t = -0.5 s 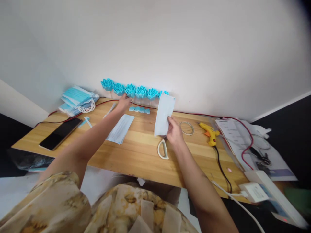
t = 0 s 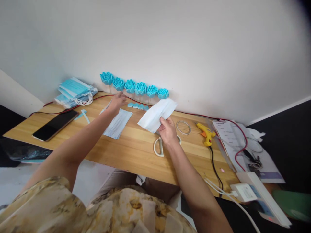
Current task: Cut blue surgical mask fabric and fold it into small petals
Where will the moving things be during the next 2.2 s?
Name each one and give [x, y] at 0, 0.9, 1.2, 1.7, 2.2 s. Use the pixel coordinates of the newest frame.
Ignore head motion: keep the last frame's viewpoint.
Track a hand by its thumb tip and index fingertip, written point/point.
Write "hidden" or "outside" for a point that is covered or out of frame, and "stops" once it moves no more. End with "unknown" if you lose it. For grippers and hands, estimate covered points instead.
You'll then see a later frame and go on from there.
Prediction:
left hand: [128, 99]/[125, 96] [120, 100]/[121, 92] [105, 88]/[102, 79] [112, 83]/[103, 71] [111, 83]/[102, 72]

